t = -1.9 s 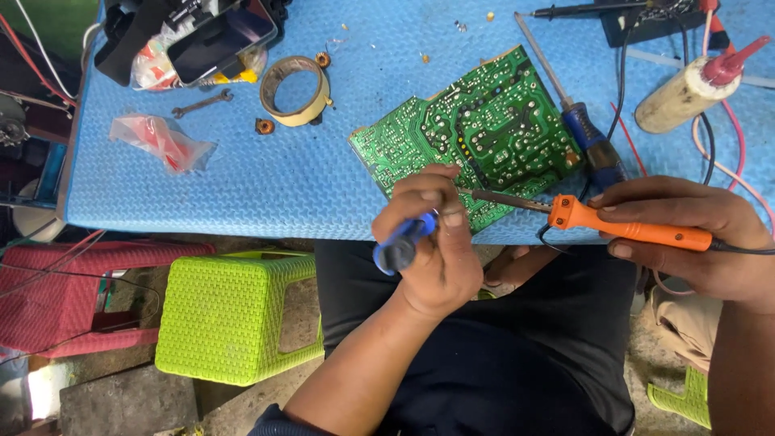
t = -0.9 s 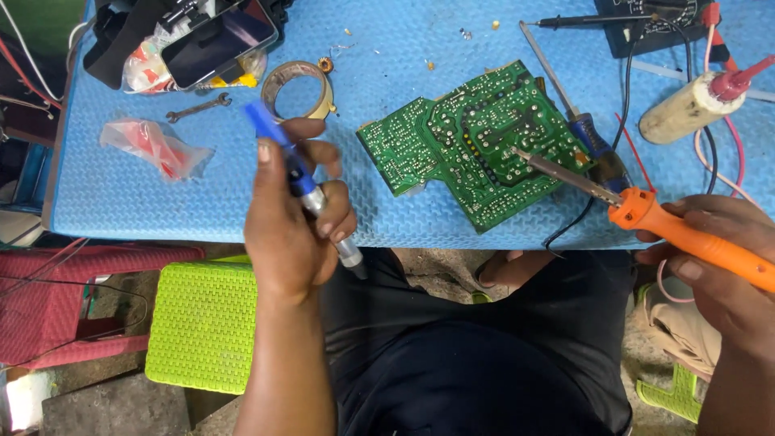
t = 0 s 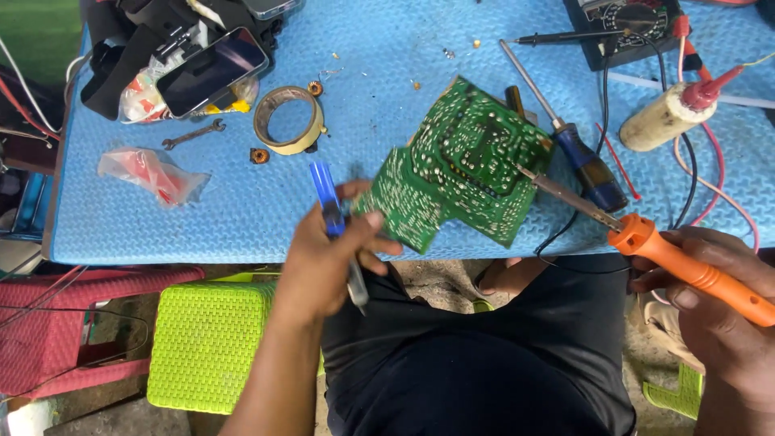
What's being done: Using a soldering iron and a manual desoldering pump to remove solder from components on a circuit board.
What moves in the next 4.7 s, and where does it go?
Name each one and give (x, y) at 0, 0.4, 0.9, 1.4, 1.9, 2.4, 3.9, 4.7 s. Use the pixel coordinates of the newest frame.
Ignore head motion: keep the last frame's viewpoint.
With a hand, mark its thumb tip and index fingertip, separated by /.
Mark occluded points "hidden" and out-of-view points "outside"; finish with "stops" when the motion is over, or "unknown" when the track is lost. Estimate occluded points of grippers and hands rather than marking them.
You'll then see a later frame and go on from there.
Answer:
orange soldering iron: (645, 241) (628, 263) (627, 260) (639, 257) (634, 246) (584, 232) (553, 229) (567, 241)
blue and silver desoldering pump: (337, 230) (391, 293) (359, 232) (385, 251) (403, 240) (403, 246) (369, 221) (370, 219)
green circuit board: (460, 170) (442, 172) (434, 174) (432, 180) (409, 164) (408, 168) (401, 167) (401, 164)
left hand: (382, 214)/(374, 187) (425, 277)/(399, 254) (400, 209)/(383, 213) (418, 233)/(390, 223) (418, 217)/(389, 197) (431, 222)/(408, 208) (405, 215)/(388, 205) (406, 216)/(378, 223)
right hand: (686, 297)/(690, 249) (672, 311)/(674, 261) (680, 308)/(676, 258) (688, 311)/(686, 255) (676, 296)/(663, 245) (613, 273)/(613, 228) (588, 278)/(578, 240) (598, 294)/(589, 238)

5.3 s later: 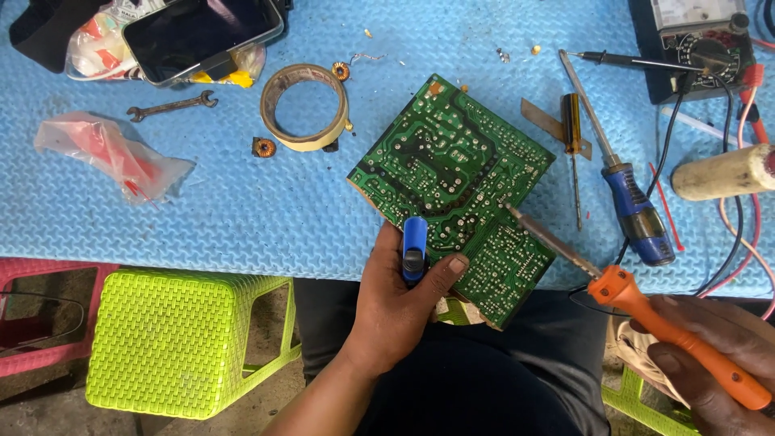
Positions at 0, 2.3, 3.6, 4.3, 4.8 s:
orange soldering iron: (625, 296) (604, 314) stops
blue and silver desoldering pump: (414, 258) (368, 266) (392, 125) (432, 125) (479, 146)
left hand: (458, 261)/(424, 259) (406, 282)/(400, 249) (402, 102)/(397, 68) (462, 122)/(455, 73) (545, 165)/(533, 111)
right hand: (658, 350)/(657, 298) (616, 372)/(626, 316) (621, 383)/(631, 325) stops

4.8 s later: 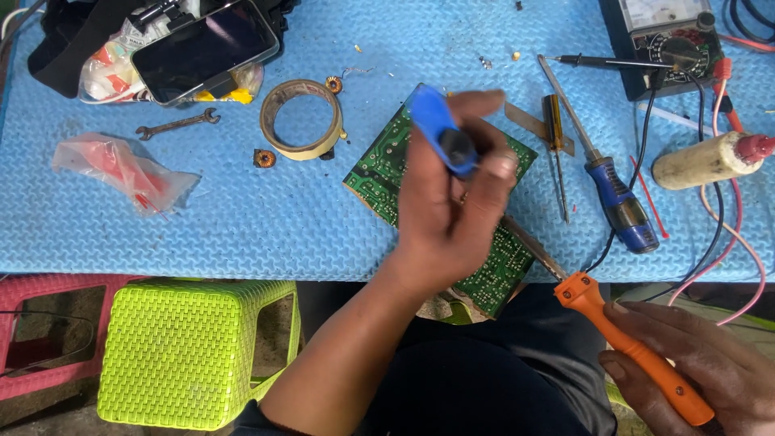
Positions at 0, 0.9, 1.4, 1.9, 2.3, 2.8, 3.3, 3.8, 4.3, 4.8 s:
orange soldering iron: (586, 300) (670, 284) (756, 256) outside outside outside outside outside hidden hidden
blue and silver desoldering pump: (453, 145) (361, 128) (392, 249) (374, 258) (339, 286) (351, 287) (344, 289) (371, 277) (347, 183) (298, 186)
green circuit board: (448, 197) (448, 197) (448, 197) (448, 197) (448, 197) (448, 197) (448, 197) (448, 197) (448, 197) (464, 191)
left hand: (513, 159)/(498, 111) (393, 125)/(365, 64) (452, 283)/(416, 225) (429, 275)/(378, 200) (402, 284)/(350, 221) (406, 285)/(370, 236) (398, 284)/(367, 239) (404, 279)/(390, 240) (364, 206)/(342, 153) (303, 211)/(286, 170)
right hand: (607, 364)/(611, 307) (707, 350)/(705, 291) outside/(753, 254) outside outside outside outside outside (744, 303)/(717, 289) (537, 300)/(527, 286)

